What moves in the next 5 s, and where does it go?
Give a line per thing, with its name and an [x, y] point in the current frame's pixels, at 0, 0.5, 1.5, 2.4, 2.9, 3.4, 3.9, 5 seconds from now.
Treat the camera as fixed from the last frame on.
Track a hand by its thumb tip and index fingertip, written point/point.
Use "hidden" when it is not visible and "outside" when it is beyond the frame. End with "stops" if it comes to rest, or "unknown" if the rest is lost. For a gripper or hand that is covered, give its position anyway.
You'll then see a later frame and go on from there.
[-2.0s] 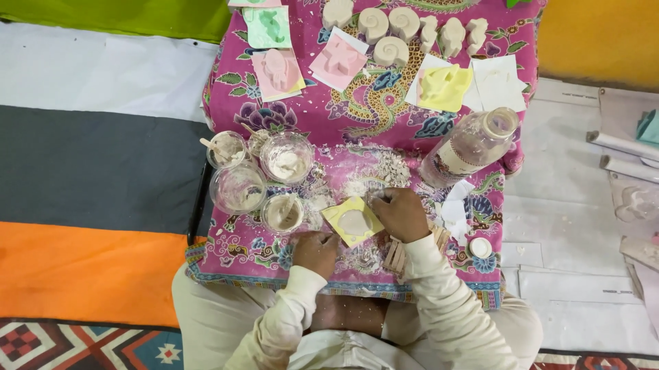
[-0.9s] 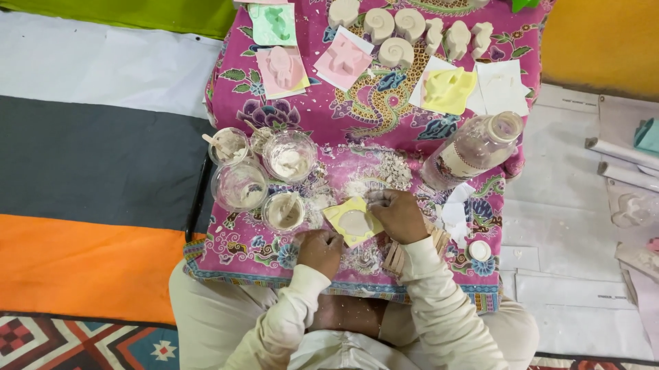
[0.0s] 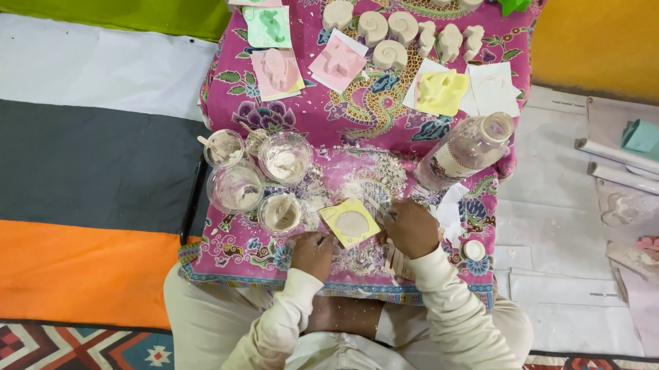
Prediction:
wooden popsicle stick: [380, 209] [365, 203] [382, 192] [355, 255] [364, 251] [368, 252] [362, 258] [391, 250]
right hand: [387, 217]/[388, 215] [379, 211]/[374, 204] [403, 201]/[399, 198] [367, 271]/[364, 259] [372, 266]/[369, 254] [375, 272]/[374, 261] [370, 273]/[369, 264] [391, 262]/[391, 250]

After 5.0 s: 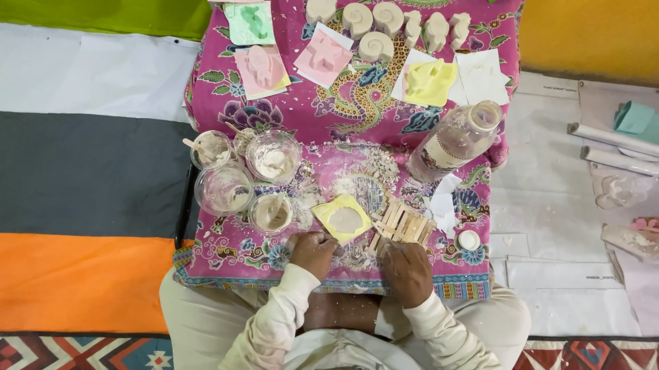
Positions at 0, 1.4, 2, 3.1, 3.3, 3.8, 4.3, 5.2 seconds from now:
fan of joined popsicle sticks: [402, 230] [402, 230] [396, 234] [394, 230] [404, 209] [393, 234] [427, 197] [412, 219]
wooden popsicle stick: [385, 242] [411, 204] [408, 191] stops
left hand: [332, 243]/[338, 246] [342, 249]/[337, 264] [332, 248]/[323, 263] [331, 257]/[313, 235] [340, 282]/[313, 240] [312, 289]/[315, 247] [318, 289]/[315, 246] [324, 293]/[316, 248]
right hand: [386, 254]/[386, 242] [421, 218]/[420, 211] [411, 221]/[417, 217] [424, 253]/[428, 231] [431, 241]/[438, 230] [423, 248]/[429, 237] [443, 233]/[455, 228] [434, 248]/[444, 236]

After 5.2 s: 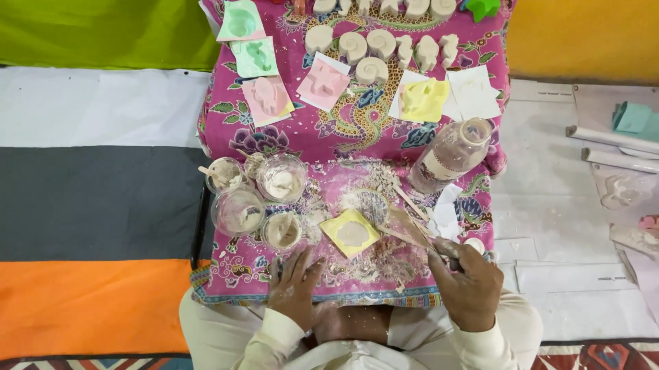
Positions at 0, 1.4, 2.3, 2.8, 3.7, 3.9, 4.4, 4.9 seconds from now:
fan of joined popsicle sticks: [405, 227] [406, 224] [407, 221] [391, 243] [393, 241] [404, 227] [383, 258] [398, 234]
right hand: [433, 254]/[443, 242] [431, 247]/[437, 239] [432, 248]/[441, 238] [427, 255]/[424, 248] [424, 262]/[423, 257] [428, 252]/[433, 247] [425, 267]/[424, 264] [427, 250]/[431, 244]

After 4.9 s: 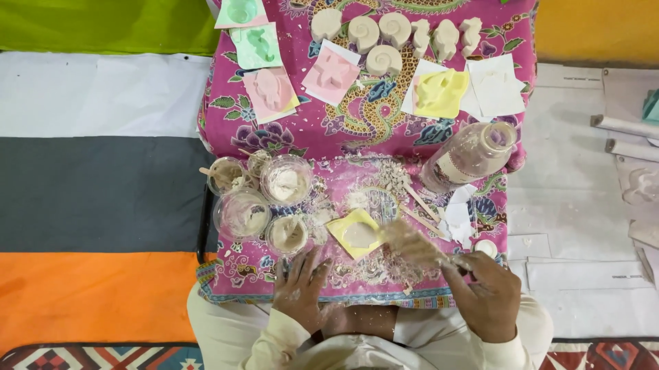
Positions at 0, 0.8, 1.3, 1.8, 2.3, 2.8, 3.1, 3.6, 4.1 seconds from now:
fan of joined popsicle sticks: [412, 245] [392, 277] [416, 233] [380, 290] [401, 247] [413, 233] [387, 283] [426, 224] [388, 270]
right hand: [443, 266]/[448, 259] [435, 281]/[433, 276] [440, 264]/[444, 260] [428, 288]/[427, 276] [438, 271]/[440, 258] [442, 266]/[445, 256] [432, 279]/[432, 274] [442, 261]/[449, 251] [432, 284]/[428, 283]

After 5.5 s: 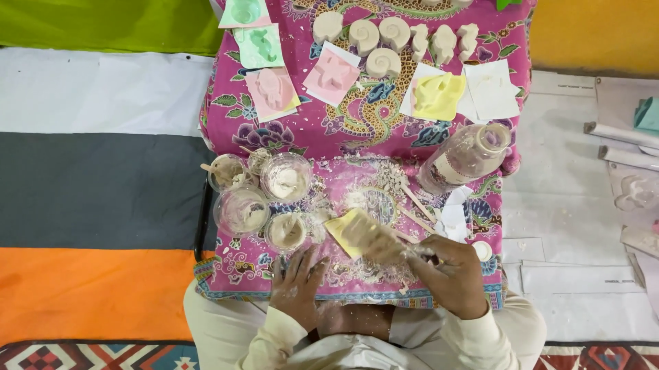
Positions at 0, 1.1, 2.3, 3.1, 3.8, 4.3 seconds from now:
fan of joined popsicle sticks: [375, 238] [366, 237] [380, 226] [390, 226] [449, 230] [443, 251]
right hand: [411, 260]/[410, 256] [409, 249]/[414, 223] [414, 250]/[425, 229] [434, 241]/[434, 211] [442, 267]/[463, 242] [446, 274]/[453, 253]

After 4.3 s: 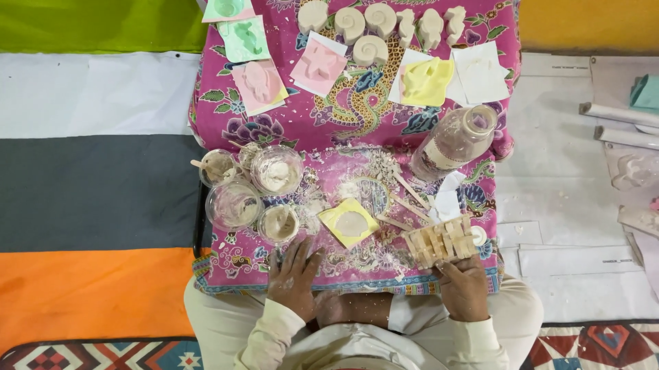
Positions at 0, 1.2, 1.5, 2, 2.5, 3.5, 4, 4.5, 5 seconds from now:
fan of joined popsicle sticks: [441, 242] [397, 236] [396, 256] [385, 227] [402, 241] [383, 259] [412, 218] [385, 246] [369, 290]
right hand: [444, 264]/[451, 244] [431, 260]/[434, 253] [428, 258]/[424, 245] [415, 261]/[420, 252] [423, 259]/[424, 249] [428, 266]/[427, 258] [429, 257]/[434, 245] [424, 272]/[423, 273] [416, 286]/[417, 279]

